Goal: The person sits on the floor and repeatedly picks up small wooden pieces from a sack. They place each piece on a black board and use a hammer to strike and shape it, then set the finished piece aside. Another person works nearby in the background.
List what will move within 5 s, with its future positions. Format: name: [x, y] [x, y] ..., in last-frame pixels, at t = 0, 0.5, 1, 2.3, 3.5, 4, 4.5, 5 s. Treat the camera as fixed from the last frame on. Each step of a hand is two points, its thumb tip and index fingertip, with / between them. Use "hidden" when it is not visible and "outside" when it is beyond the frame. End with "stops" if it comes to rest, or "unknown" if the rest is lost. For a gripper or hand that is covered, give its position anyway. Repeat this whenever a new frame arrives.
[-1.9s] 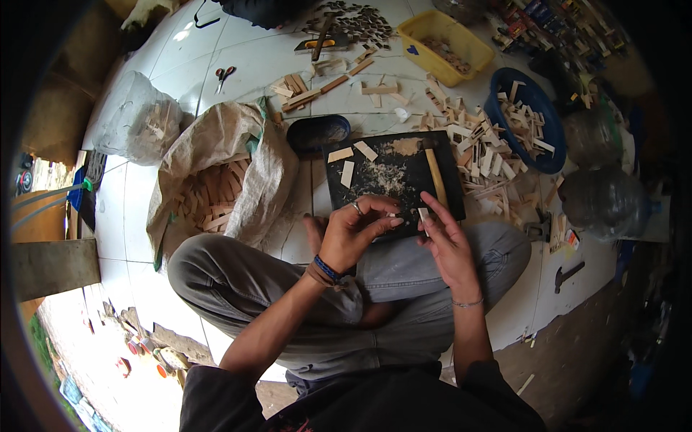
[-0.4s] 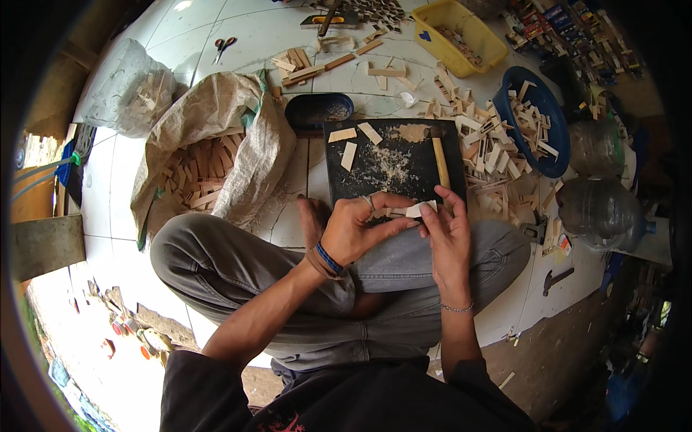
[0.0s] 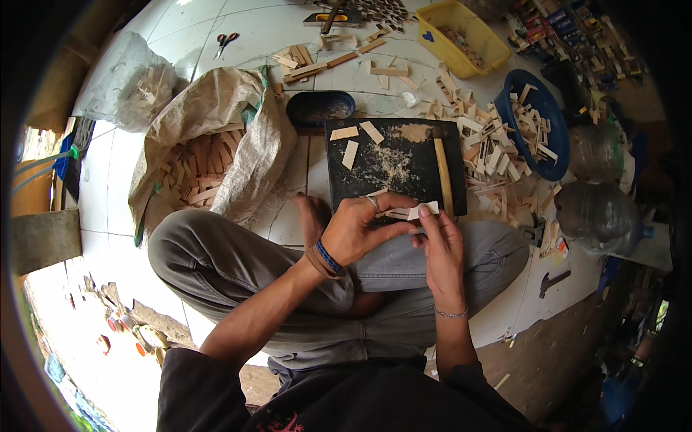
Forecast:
left hand: [408, 229]/[411, 205] [407, 225]/[411, 201] [407, 226]/[410, 202] [409, 234]/[414, 191] [372, 170]/[380, 160] [379, 165]/[385, 150] [382, 167]/[385, 158] [391, 176]/[396, 166]

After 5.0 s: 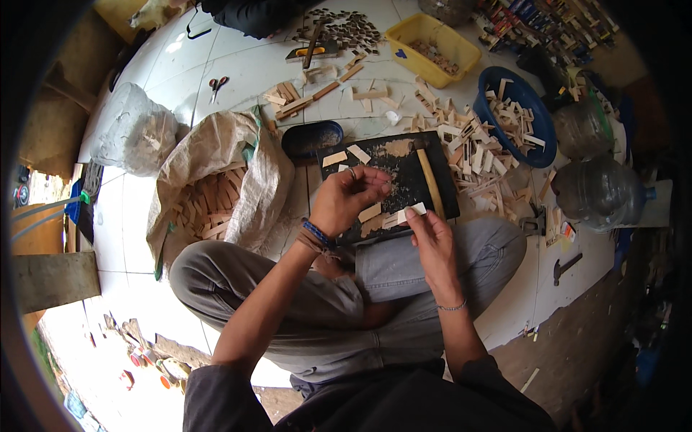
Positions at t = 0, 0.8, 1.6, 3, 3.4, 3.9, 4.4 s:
wooden-handled hammer: [430, 181] [430, 181] [430, 181] [432, 181] [447, 233] [456, 239] [445, 241]
left hand: [381, 191]/[384, 182] [388, 218]/[395, 208] [386, 217]/[398, 208] [392, 222]/[383, 205] [393, 222]/[385, 207] stops
right hand: [407, 212]/[403, 217] [408, 212]/[401, 215] [407, 212]/[399, 215] [432, 206]/[442, 195] [467, 275]/[468, 243] [468, 281]/[470, 247] [466, 283]/[467, 248]

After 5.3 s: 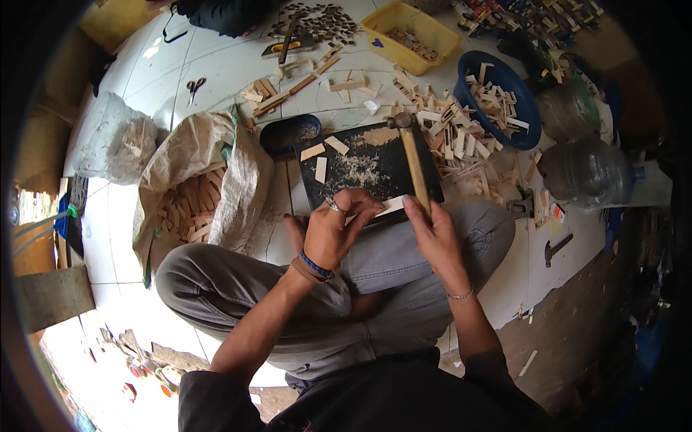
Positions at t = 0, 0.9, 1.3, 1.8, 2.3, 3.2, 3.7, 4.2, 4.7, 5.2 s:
wooden-handled hammer: [415, 168] [405, 162] [405, 160] [409, 160] [409, 160] [407, 160] [406, 159] [404, 159] [422, 174] [426, 225]
bundle of thin wooden slats: [379, 210] [370, 208] [363, 212] [364, 211] [366, 210] [365, 210] [373, 207] [379, 202] stops
left hand: [373, 212]/[365, 198] [380, 219]/[377, 198] [380, 220]/[375, 195] [382, 218]/[378, 196] [383, 220]/[379, 195] [386, 217]/[381, 192] [385, 216]/[385, 197] stops
right hand: [406, 201]/[407, 206] [391, 196]/[395, 208] [393, 192]/[396, 208] [397, 190]/[398, 208] [396, 191]/[399, 209] [397, 189]/[401, 207] [396, 190]/[400, 208] [394, 190]/[399, 211] [428, 211]/[430, 190] [447, 263]/[446, 228]

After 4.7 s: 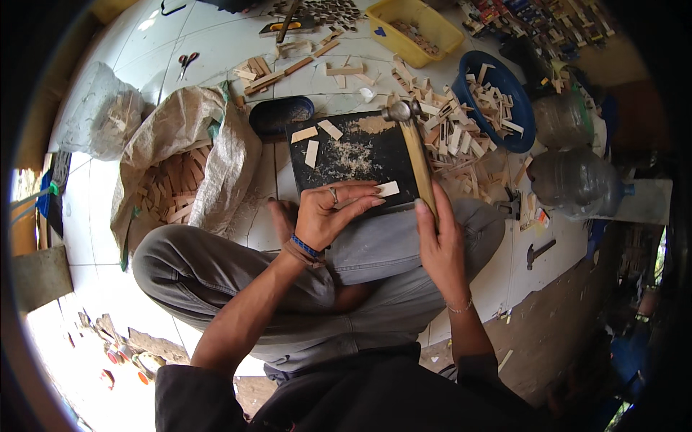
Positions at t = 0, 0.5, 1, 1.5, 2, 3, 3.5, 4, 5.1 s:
wooden-handled hammer: [419, 166] [420, 219] [435, 224] [438, 215] [428, 216] [465, 227] [412, 225] [480, 204] [408, 169]
bundle of thin wooden slats: [373, 192] [375, 194] [374, 193] [373, 192] [361, 197] [358, 198] [359, 198] [361, 199] [366, 209]
small pale wooden piece: [387, 189] [387, 190] [389, 189] [389, 187] [386, 187] [385, 187] [384, 190] [388, 189] [400, 206]
left hand: [372, 204]/[375, 190] [375, 202]/[377, 190] [376, 202]/[378, 192] [376, 202]/[377, 189] [375, 206]/[375, 176] [375, 206]/[369, 181] [375, 202]/[369, 179] [376, 205]/[369, 181] [383, 227]/[378, 193]
right hand: [422, 204]/[424, 183] [437, 259]/[439, 223] [440, 261]/[446, 227] [439, 256]/[447, 221] [434, 255]/[442, 219] [443, 265]/[458, 236] [427, 265]/[430, 232] [468, 246]/[490, 215] [407, 195]/[394, 191]

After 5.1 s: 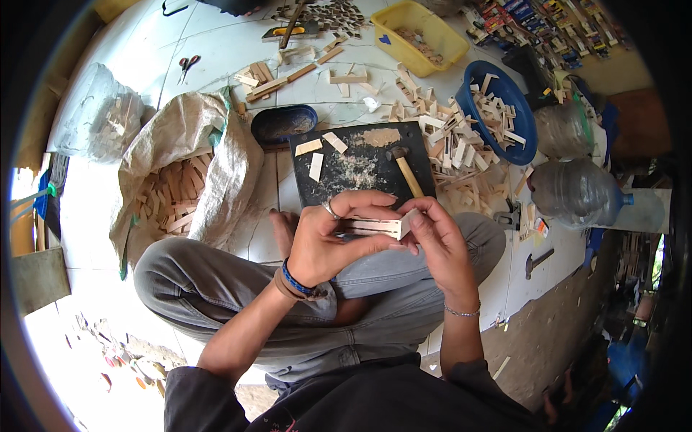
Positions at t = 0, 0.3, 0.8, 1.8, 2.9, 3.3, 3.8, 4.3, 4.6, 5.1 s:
bundle of thin wooden slats: [372, 227] [374, 231] [373, 229] [368, 225] [369, 225] [369, 224] [374, 201] [318, 173] [326, 197] [365, 213]
small pale wooden piece: [405, 225] [404, 230] [401, 226] [394, 221] [395, 222] [395, 220] [404, 199] [299, 155] [318, 158] [353, 209]
small pale wooden piece: hidden hidden hidden hidden hidden hidden [358, 213] [358, 213] [361, 222] [388, 207]
left hand: [388, 245]/[385, 212] [385, 249]/[372, 216] [380, 245]/[368, 218] [380, 236]/[370, 221] [375, 233]/[373, 221] [376, 233]/[373, 221] [361, 221]/[374, 188] [306, 167]/[300, 147] [324, 183]/[328, 164] [352, 220]/[355, 197]
right hand: [413, 214]/[400, 208] [416, 213]/[402, 218] [413, 215]/[399, 212] [409, 210]/[395, 210] [409, 211]/[398, 209] [409, 211]/[399, 207] [406, 198]/[395, 196] [353, 211]/[355, 189] [343, 227]/[354, 213] [385, 216]/[384, 204]

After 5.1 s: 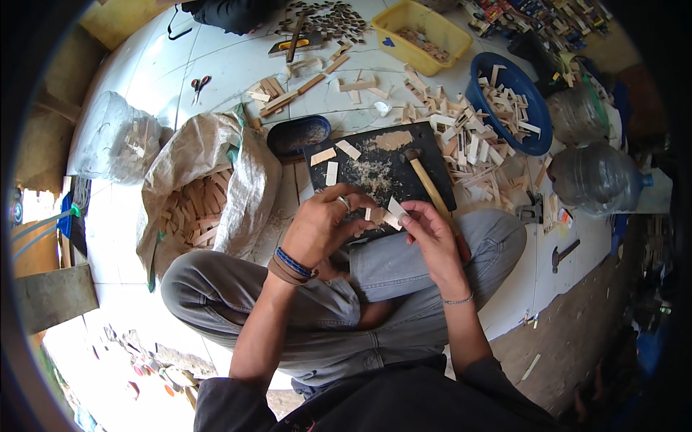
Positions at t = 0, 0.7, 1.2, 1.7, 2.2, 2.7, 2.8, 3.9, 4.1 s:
small pale wooden piece: [397, 210] [389, 222] [384, 228] [378, 233] [375, 234] [378, 232] [379, 232] [412, 230] [414, 230]
left hand: [369, 225]/[370, 202] [392, 231]/[386, 206] [396, 233]/[390, 212] [398, 234]/[391, 214] [401, 237]/[393, 215] [357, 192]/[354, 169] [353, 185]/[350, 168] [344, 178]/[356, 163] [348, 180]/[360, 166]
right hand: [403, 219]/[401, 207] [408, 220]/[405, 213] [405, 221]/[402, 216] [410, 221]/[403, 217] [410, 220]/[405, 217] [408, 219]/[404, 218] [407, 221]/[403, 220] [393, 224]/[392, 222] [393, 224]/[390, 221]

